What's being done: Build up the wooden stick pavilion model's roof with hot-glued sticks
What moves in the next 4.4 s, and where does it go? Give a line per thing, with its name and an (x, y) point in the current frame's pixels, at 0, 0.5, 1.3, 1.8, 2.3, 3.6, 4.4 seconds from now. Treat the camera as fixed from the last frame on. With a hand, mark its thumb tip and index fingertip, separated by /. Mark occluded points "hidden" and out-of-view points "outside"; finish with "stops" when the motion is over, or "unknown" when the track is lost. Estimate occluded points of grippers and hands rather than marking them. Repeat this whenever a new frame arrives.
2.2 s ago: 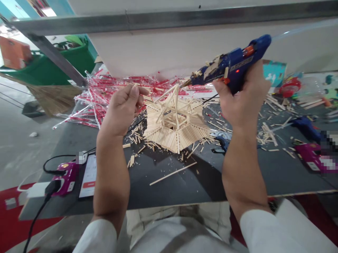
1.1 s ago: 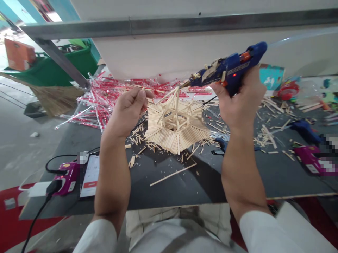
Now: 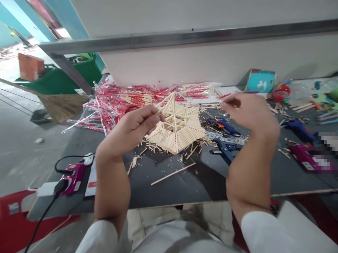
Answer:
thin wooden stick: hidden (176, 123) (188, 108) (185, 114) (180, 117) (184, 111) (177, 107)
thin wooden stick: (158, 114) (171, 125) (156, 127) (171, 125) (172, 129) (172, 121) (169, 113)
left hand: (160, 118)/(162, 123) (173, 128)/(169, 138) (164, 131)/(160, 136) (179, 127)/(165, 137) (179, 134)/(175, 143) (184, 125)/(167, 136) (177, 117)/(163, 126)
right hand: (219, 107)/(220, 108) (175, 128)/(178, 120) (191, 100)/(193, 106) (181, 118)/(184, 113) (185, 114)/(186, 112) (181, 116)/(182, 116) (173, 110)/(180, 107)

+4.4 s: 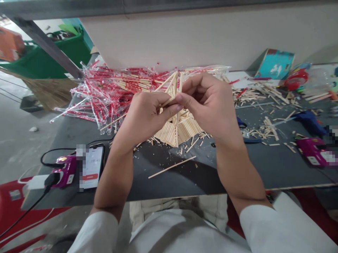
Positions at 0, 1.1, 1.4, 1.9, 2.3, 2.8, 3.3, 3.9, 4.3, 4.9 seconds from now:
thin wooden stick: (168, 101) (168, 104) (168, 103) (169, 103) (169, 103) (170, 103) (170, 104) (170, 104) (168, 104) (141, 92)
left hand: (179, 107)/(161, 118) (178, 106)/(159, 117) (176, 107)/(159, 117) (177, 106)/(161, 117) (178, 107)/(163, 118) (178, 106)/(164, 118) (178, 106)/(164, 119) (179, 106)/(166, 119) (177, 107)/(162, 118) (156, 93)/(150, 102)
right hand: (174, 96)/(183, 93) (172, 97)/(179, 96) (173, 94)/(179, 94) (173, 94)/(178, 96) (172, 95)/(176, 94) (171, 95)/(177, 95) (172, 95)/(177, 94) (173, 94)/(177, 96) (173, 95)/(177, 95) (188, 80)/(186, 80)

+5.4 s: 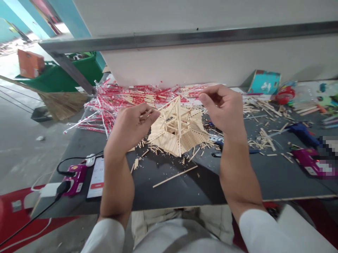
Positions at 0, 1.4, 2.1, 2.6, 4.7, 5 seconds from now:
blue hot glue gun: (213, 126) hidden hidden hidden (261, 83) (251, 77)
left hand: (157, 115)/(153, 119) (155, 117)/(152, 116) (158, 116)/(155, 109) (156, 121)/(154, 121) (155, 113)/(151, 120) (156, 116)/(153, 125)
right hand: (199, 95)/(199, 96) (191, 117)/(198, 122) (195, 126)/(210, 136) (206, 123)/(211, 128) (245, 96)/(251, 89) (222, 91)/(250, 78)

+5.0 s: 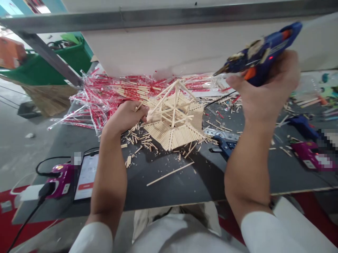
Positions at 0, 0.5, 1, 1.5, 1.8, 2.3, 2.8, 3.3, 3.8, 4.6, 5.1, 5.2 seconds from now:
blue hot glue gun: (260, 58) (217, 85) (212, 86) (211, 86) (207, 86) (207, 86) (208, 86) (248, 55) (233, 62) (236, 61) (238, 59) (238, 59)
thin wooden stick: (138, 107) (131, 103) (135, 101) (134, 102) (135, 103) (135, 103) (134, 103) stops
left hand: (149, 109)/(146, 119) (145, 105)/(139, 115) (146, 104)/(141, 113) (148, 104)/(142, 113) (148, 105)/(142, 113) (148, 105)/(142, 114) (147, 104)/(141, 113) (144, 105)/(140, 111) stops
right hand: (223, 78)/(258, 60) (208, 100)/(218, 90) (208, 99)/(216, 97) (206, 99)/(210, 89) (204, 98)/(209, 93) (202, 98)/(208, 91) (205, 98)/(212, 94) (219, 77)/(244, 56) (218, 81)/(233, 62) (218, 80)/(233, 67) (217, 79)/(239, 59) (217, 79)/(239, 60)

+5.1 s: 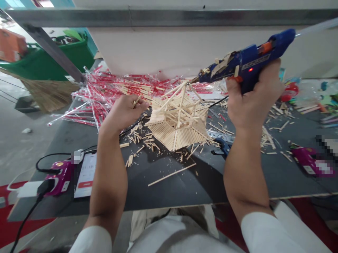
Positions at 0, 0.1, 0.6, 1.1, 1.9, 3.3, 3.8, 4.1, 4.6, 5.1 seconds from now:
blue hot glue gun: (248, 63) (248, 63) (247, 63) (263, 53) (225, 118) stops
thin wooden stick: (137, 100) (137, 101) (137, 101) (136, 95) (169, 120) (193, 99) (189, 100) (189, 100) (187, 98) (185, 97)
left hand: (148, 105)/(143, 111) (148, 105)/(143, 111) (148, 104)/(141, 111) (143, 100)/(149, 105) (170, 124)/(174, 129) (177, 118)/(173, 124) (180, 118)/(177, 120) (182, 117)/(177, 122) stops
right hand: (225, 82)/(248, 63) (225, 82)/(248, 64) (225, 79)/(251, 57) (233, 77)/(255, 58) (227, 110)/(235, 110) (182, 107)/(190, 114) (180, 106)/(188, 116) (179, 105)/(187, 115) (177, 105)/(183, 114) (176, 106)/(181, 113)

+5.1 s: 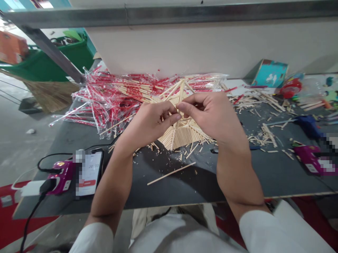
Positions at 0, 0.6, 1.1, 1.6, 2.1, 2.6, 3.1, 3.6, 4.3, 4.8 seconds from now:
thin wooden stick: (182, 96) (181, 95) (181, 95) (181, 94) (180, 94) (181, 94) (181, 94) (179, 103) (179, 103) hidden
left hand: (177, 117)/(173, 122) (176, 117)/(172, 123) (176, 116)/(173, 122) (176, 116)/(172, 123) (175, 116)/(172, 122) (176, 116)/(173, 121) (176, 117)/(173, 122) (127, 120)/(121, 125) (137, 144)/(138, 146) (152, 130)/(148, 136)
right hand: (172, 105)/(177, 112) (176, 105)/(178, 113) (176, 105)/(177, 111) (176, 105)/(177, 111) (177, 104)/(177, 110) (176, 104)/(178, 110) (175, 104)/(178, 110) (204, 93)/(202, 96) (231, 108)/(227, 104) (206, 106)/(200, 105)

